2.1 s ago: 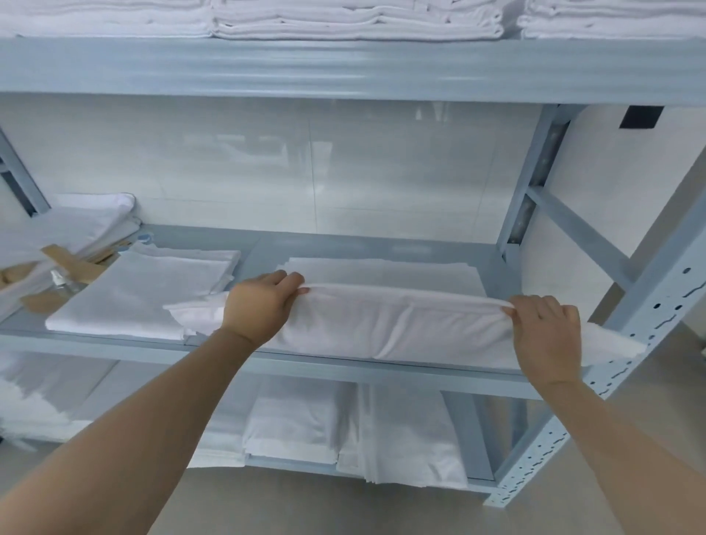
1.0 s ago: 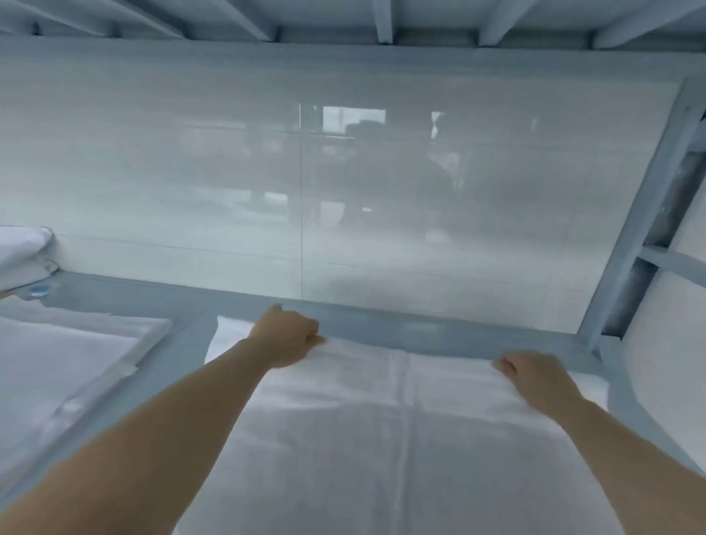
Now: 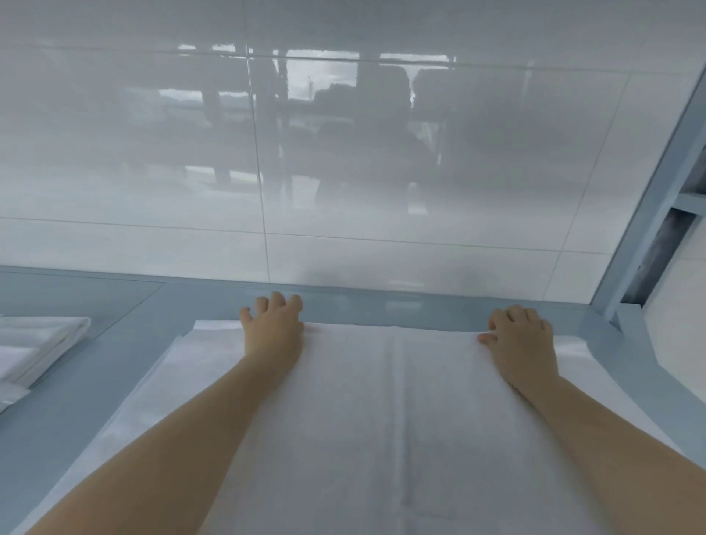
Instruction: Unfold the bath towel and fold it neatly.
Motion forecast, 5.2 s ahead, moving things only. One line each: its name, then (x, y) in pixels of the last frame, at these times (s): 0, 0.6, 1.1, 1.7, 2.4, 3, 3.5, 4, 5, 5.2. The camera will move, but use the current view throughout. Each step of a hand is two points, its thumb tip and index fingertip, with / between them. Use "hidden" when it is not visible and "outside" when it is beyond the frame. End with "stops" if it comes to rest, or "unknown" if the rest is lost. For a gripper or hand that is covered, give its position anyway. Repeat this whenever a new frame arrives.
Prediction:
white bath towel: (392, 425) (373, 439) (375, 449) (375, 481) (384, 475) (388, 475) (342, 469) (351, 464) (381, 481) (382, 482)
left hand: (297, 318)/(296, 308) (427, 364)/(409, 333) (437, 468)/(436, 417) outside/(441, 495) outside/(320, 468) (148, 525)/(120, 456) (178, 502)/(172, 423) (175, 497)/(170, 422) (156, 493)/(152, 444) outside/(174, 473)
right hand: (484, 334)/(496, 330) (526, 357)/(527, 337) (454, 461)/(445, 416) outside/(532, 497) outside/(394, 468) (295, 471)/(337, 416) (200, 362)/(245, 334) (290, 360)/(308, 333) outside/(428, 474) outside/(544, 487)

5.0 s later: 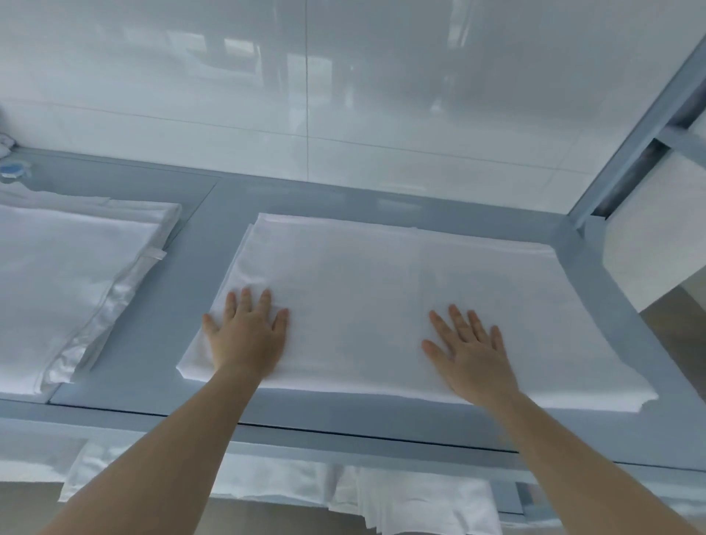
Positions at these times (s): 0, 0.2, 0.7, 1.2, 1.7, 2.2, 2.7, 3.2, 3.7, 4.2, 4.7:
white bath towel: (408, 309) (408, 310) (425, 321) (435, 335) (460, 346) (449, 362) (443, 341) (434, 320) (444, 331) (447, 334) (446, 345)
left hand: (278, 309)/(264, 287) (291, 328)/(284, 302) (482, 371)/(446, 326) (470, 388)/(440, 334) (405, 356)/(424, 325) (373, 301)/(368, 273) (413, 359)/(388, 311) (410, 314)/(389, 276) (397, 349)/(392, 313) (341, 469)/(374, 404) (325, 479)/(370, 438)
right hand: (429, 341)/(434, 308) (490, 347)/(499, 318) (491, 372)/(508, 344) (446, 339)/(434, 302) (443, 353)/(453, 321) (418, 351)/(450, 335) (468, 342)/(481, 310) (459, 303)/(472, 281) (444, 386)/(441, 344) (445, 511)/(463, 421) (526, 499)/(480, 439)

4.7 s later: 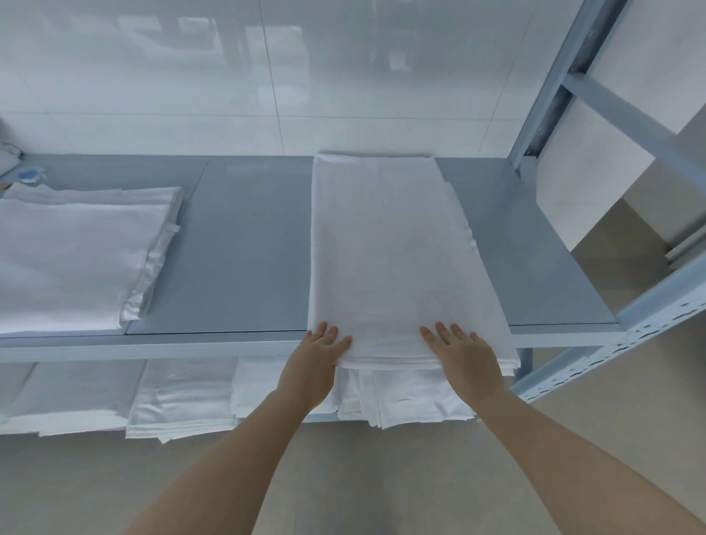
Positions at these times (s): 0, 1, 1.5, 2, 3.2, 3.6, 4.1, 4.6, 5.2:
white bath towel: (395, 259) (401, 306) (391, 244) (372, 265) (365, 262) (363, 261) (364, 266) (360, 266) (350, 273)
left hand: (322, 352)/(350, 326) (280, 239)/(277, 226) (282, 147)/(280, 149) (317, 220)/(306, 224) (299, 208)/(293, 216) (336, 218)/(326, 202) (322, 219)/(314, 209) (325, 291)/(312, 262) (313, 296)/(301, 266)
right hand: (453, 348)/(424, 319) (500, 292)/(531, 300) (476, 192)/(480, 191) (421, 226)/(437, 220) (423, 204)/(428, 208) (349, 211)/(349, 196) (392, 228)/(404, 213) (339, 290)/(346, 264) (318, 296)/(330, 268)

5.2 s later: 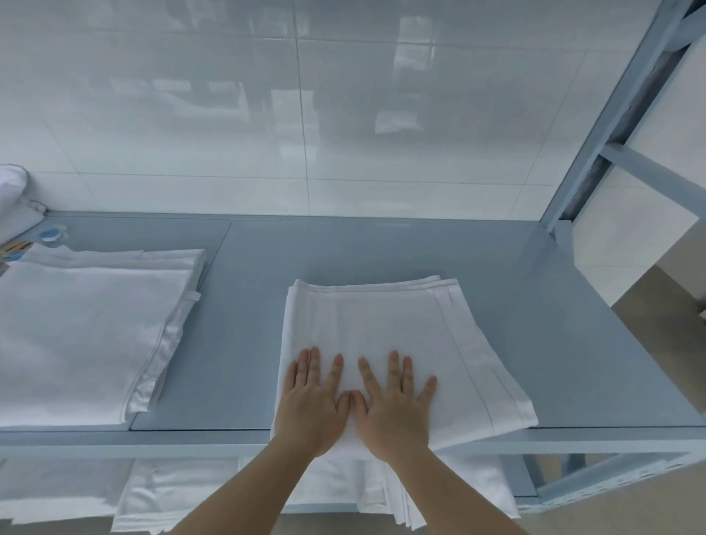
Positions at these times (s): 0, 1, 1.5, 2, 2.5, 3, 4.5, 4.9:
white bath towel: (392, 359) (389, 338) (380, 327) (374, 320) (378, 322) (379, 321) (377, 333) (375, 334)
left hand: (349, 386)/(335, 347) (387, 376)/(352, 347) (346, 354)/(324, 323) (404, 405)/(403, 358) (399, 382)/(409, 352) (394, 377)/(393, 363) (288, 383)/(310, 347) (403, 427)/(407, 374)
right hand: (356, 387)/(368, 352) (406, 369)/(418, 341) (414, 333)/(410, 310) (453, 404)/(449, 373) (444, 391)/(444, 359) (427, 400)/(438, 373) (453, 417)/(445, 385) (433, 426)/(427, 390)

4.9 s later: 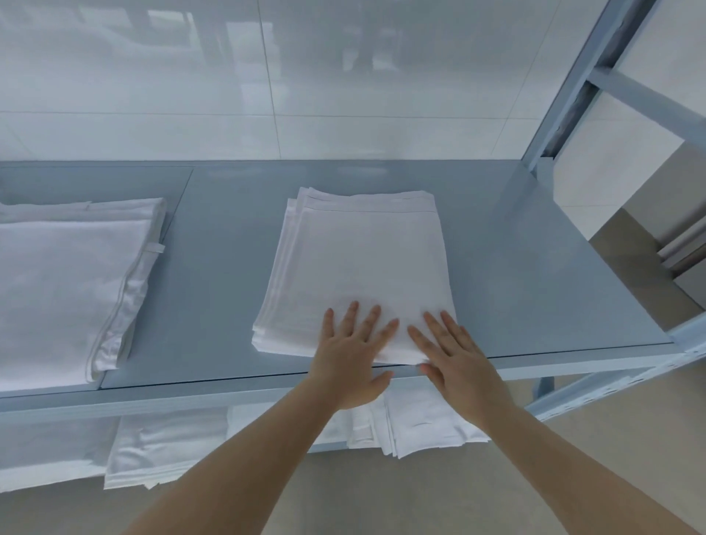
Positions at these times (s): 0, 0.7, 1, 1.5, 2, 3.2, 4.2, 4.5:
white bath towel: (359, 276) (346, 301) (338, 295) (334, 287) (328, 282) (346, 283) stops
left hand: (391, 364)/(393, 313) (310, 313)/(276, 282) (301, 307)/(274, 272) (304, 281)/(295, 262) (332, 300)/(325, 278) (438, 363)/(399, 287) (382, 306)/(359, 274) (362, 303)/(347, 274)
right hand: (420, 361)/(414, 327) (346, 396)/(330, 378) (351, 317)/(341, 286) (360, 295)/(372, 266) (424, 326)/(420, 304) (428, 327)/(429, 323) (421, 331)/(428, 302) (379, 309)/(372, 283)

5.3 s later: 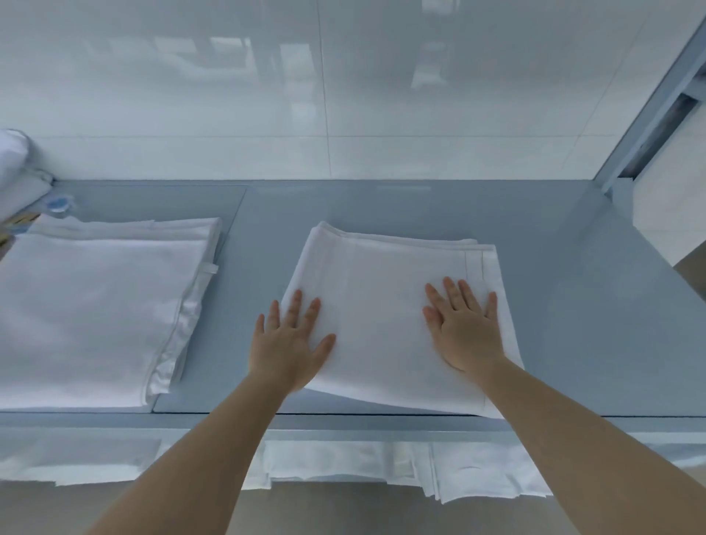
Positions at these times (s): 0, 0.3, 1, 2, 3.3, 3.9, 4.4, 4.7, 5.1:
white bath towel: (397, 320) (379, 338) (355, 357) (362, 362) (34, 272) (62, 306) (132, 305) stops
folded white towel with tag: (99, 309) (99, 309) (99, 309) (99, 309) (99, 309) (57, 410) (118, 406) (105, 402) (106, 404)
left hand: (331, 334)/(315, 296) (311, 363)/(292, 323) (314, 311)/(302, 280) (281, 367)/(275, 329) outside outside (59, 306)/(59, 271) (48, 291)/(58, 264) (70, 301)/(92, 279)
right hand: (431, 307)/(432, 281) (416, 332)/(428, 300) (402, 340)/(408, 305) (427, 365)/(450, 321) (125, 273)/(141, 246) (143, 304)/(198, 289) (213, 307)/(261, 298) (222, 298)/(262, 294) (144, 305)/(176, 266)

